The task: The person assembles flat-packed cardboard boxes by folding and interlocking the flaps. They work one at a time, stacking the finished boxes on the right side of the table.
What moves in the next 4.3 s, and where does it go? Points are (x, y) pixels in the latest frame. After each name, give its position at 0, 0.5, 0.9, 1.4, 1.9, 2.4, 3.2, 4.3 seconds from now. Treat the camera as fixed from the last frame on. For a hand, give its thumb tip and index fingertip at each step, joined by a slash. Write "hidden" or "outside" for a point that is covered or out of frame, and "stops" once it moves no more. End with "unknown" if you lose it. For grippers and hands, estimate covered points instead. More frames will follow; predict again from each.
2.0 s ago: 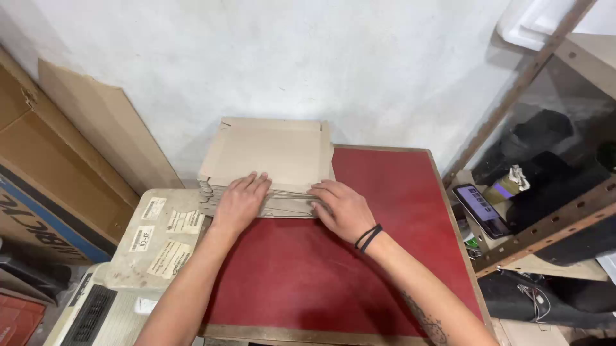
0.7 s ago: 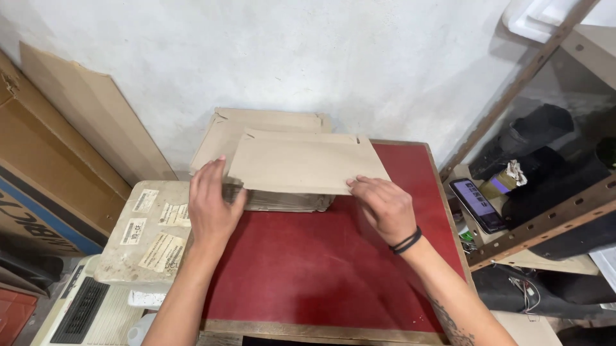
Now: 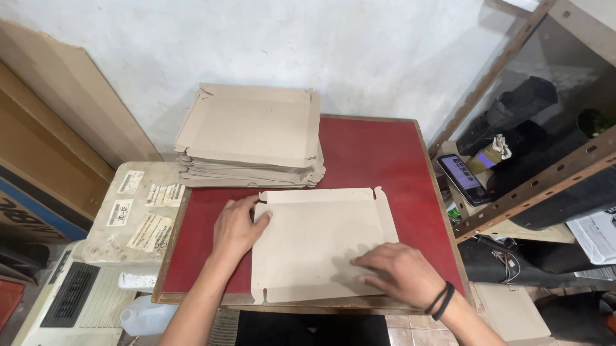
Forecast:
brown cardboard box lid: (323, 245) (318, 271) (310, 271) (311, 273) (310, 275) (308, 276) (295, 253) (296, 256)
left hand: (268, 214)/(260, 200) (286, 218)/(284, 196) (317, 204)/(321, 197) (320, 200)/(324, 202) (326, 201)/(326, 200) (329, 242)/(323, 222) (330, 210)/(332, 191) (332, 210)/(336, 200)
right hand: (356, 285)/(351, 265) (313, 224)/(310, 207) (344, 207)/(342, 192) (345, 203)/(341, 196) (342, 205)/(337, 199) (368, 216)/(364, 212) (355, 201)/(351, 192) (350, 204)/(345, 199)

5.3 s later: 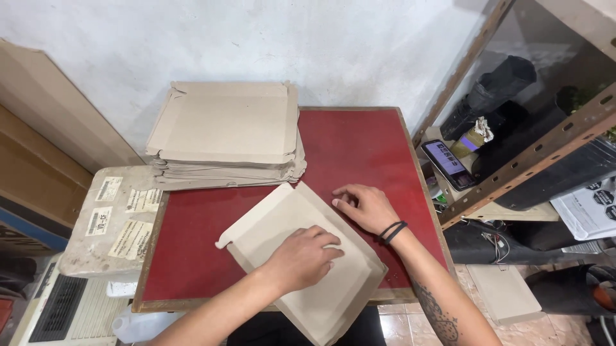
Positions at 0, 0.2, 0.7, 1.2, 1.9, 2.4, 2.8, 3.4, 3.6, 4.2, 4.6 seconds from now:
brown cardboard box lid: (303, 258) (310, 258) (313, 261) (287, 248) (286, 241) (283, 242) (283, 241) (318, 238) (339, 228) (372, 172) (372, 156)
left hand: (329, 262)/(340, 251) (327, 265)/(345, 267) (308, 278)/(338, 298) (323, 242)/(322, 226) (319, 196)/(322, 191) (318, 194)/(321, 194) (316, 194)/(320, 191) (298, 235)/(300, 224) (313, 232)/(313, 222) (258, 165)/(258, 148) (255, 159)/(254, 156)
right hand: (335, 201)/(335, 197) (335, 199)/(334, 191) (336, 200)/(336, 184) (347, 215)/(351, 208) (346, 195)/(341, 188) (335, 193)/(329, 189) (334, 193)/(331, 188) (344, 193)/(342, 186) (328, 227)/(327, 218) (370, 186)/(362, 175) (372, 170)/(359, 160)

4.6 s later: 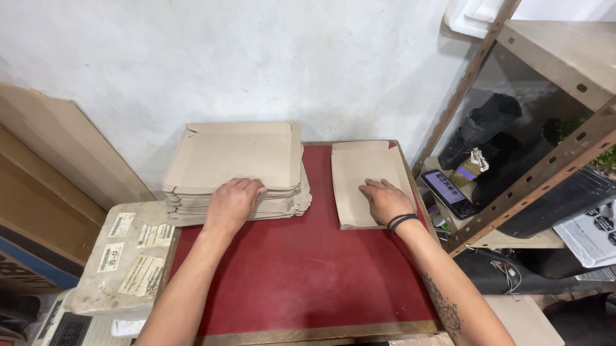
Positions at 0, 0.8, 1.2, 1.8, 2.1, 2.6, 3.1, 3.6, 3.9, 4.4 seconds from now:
brown cardboard box tray: (236, 157) (272, 251) (276, 279) (292, 302) (292, 306) (289, 301) (290, 303) (290, 303) (290, 303) (283, 311)
left hand: (261, 189)/(261, 186) (319, 286)/(298, 289) (311, 315)/(293, 302) (294, 279)/(288, 261) (308, 270)/(307, 261) (304, 232)/(308, 220) (304, 233)/(309, 225) (303, 233)/(308, 225) (304, 233)/(307, 226) (315, 266)/(306, 250)
right hand: (373, 197)/(361, 187) (343, 194)/(340, 191) (299, 271)/(296, 258) (315, 267)/(310, 260) (328, 228)/(326, 218) (332, 228)/(328, 220) (325, 225)/(320, 221) (319, 224)/(313, 220) (321, 225)/(316, 221) (337, 240)/(332, 231)

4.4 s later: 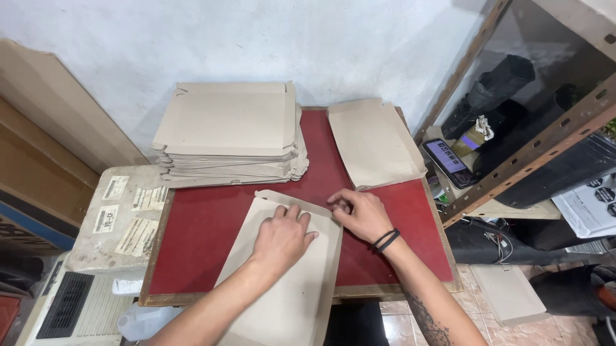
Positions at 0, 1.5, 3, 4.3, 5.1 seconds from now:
brown cardboard box tray: (279, 277) (277, 255) (277, 255) (294, 262) (296, 265)
left hand: (312, 235)/(303, 219) (313, 201)/(314, 199) (313, 201)/(314, 200) (327, 285)/(346, 282) (308, 205)/(313, 190)
right hand: (336, 209)/(330, 201) (332, 197)/(329, 192) (333, 200)/(327, 194) (322, 197)/(322, 190) (336, 199)/(336, 190)

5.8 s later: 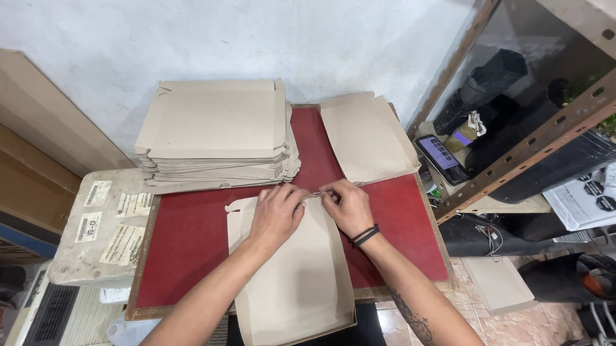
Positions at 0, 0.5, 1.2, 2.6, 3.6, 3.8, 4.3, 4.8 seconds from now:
brown cardboard box lid: (368, 138) (368, 138) (368, 138) (368, 138) (371, 137) (375, 139) (376, 140) (364, 151)
brown cardboard box tray: (291, 269) (289, 270) (271, 251) (273, 255) (281, 264) (296, 265) (366, 217) (368, 217)
left hand: (302, 206)/(307, 196) (307, 210)/(304, 205) (312, 236)/(321, 228) (305, 201)/(305, 198) (290, 254)/(299, 243) (300, 252)/(317, 239) (355, 209)/(350, 199) (324, 182)/(312, 163)
right hand: (325, 195)/(323, 190) (323, 198)/(320, 192) (326, 199)/(323, 190) (322, 200)/(317, 192) (359, 190)/(358, 182) (372, 182)/(372, 175) (437, 154)/(435, 153) (407, 178)/(414, 170)

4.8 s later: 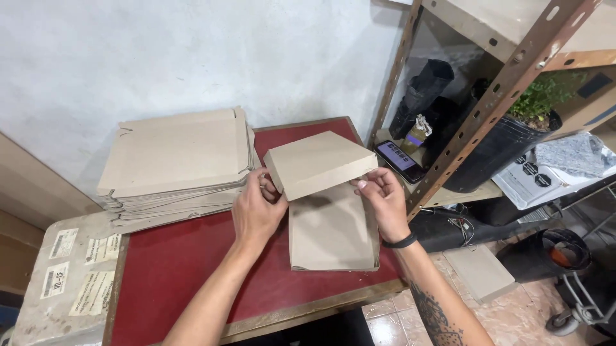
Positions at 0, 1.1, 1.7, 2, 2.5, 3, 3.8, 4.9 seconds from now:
brown cardboard box lid: (320, 162) (346, 174) (334, 186) (331, 183) (328, 185) (327, 187) (328, 185) (324, 178)
brown cardboard box tray: (332, 223) (330, 210) (332, 197) (329, 194) hidden hidden hidden hidden
left hand: (285, 196)/(271, 180) (326, 256)/(325, 248) (326, 234)/(316, 234) (313, 234)/(316, 216) (307, 237)/(290, 209) (298, 240)/(291, 208) (292, 235)/(291, 215) (297, 232)/(297, 212)
right hand: (362, 181)/(368, 174) (398, 192)/(393, 172) (373, 231)/(369, 216) (365, 237)/(363, 221) (365, 237)/(363, 225) (364, 235)/(361, 225) (369, 230)/(360, 226) (318, 227)/(319, 210)

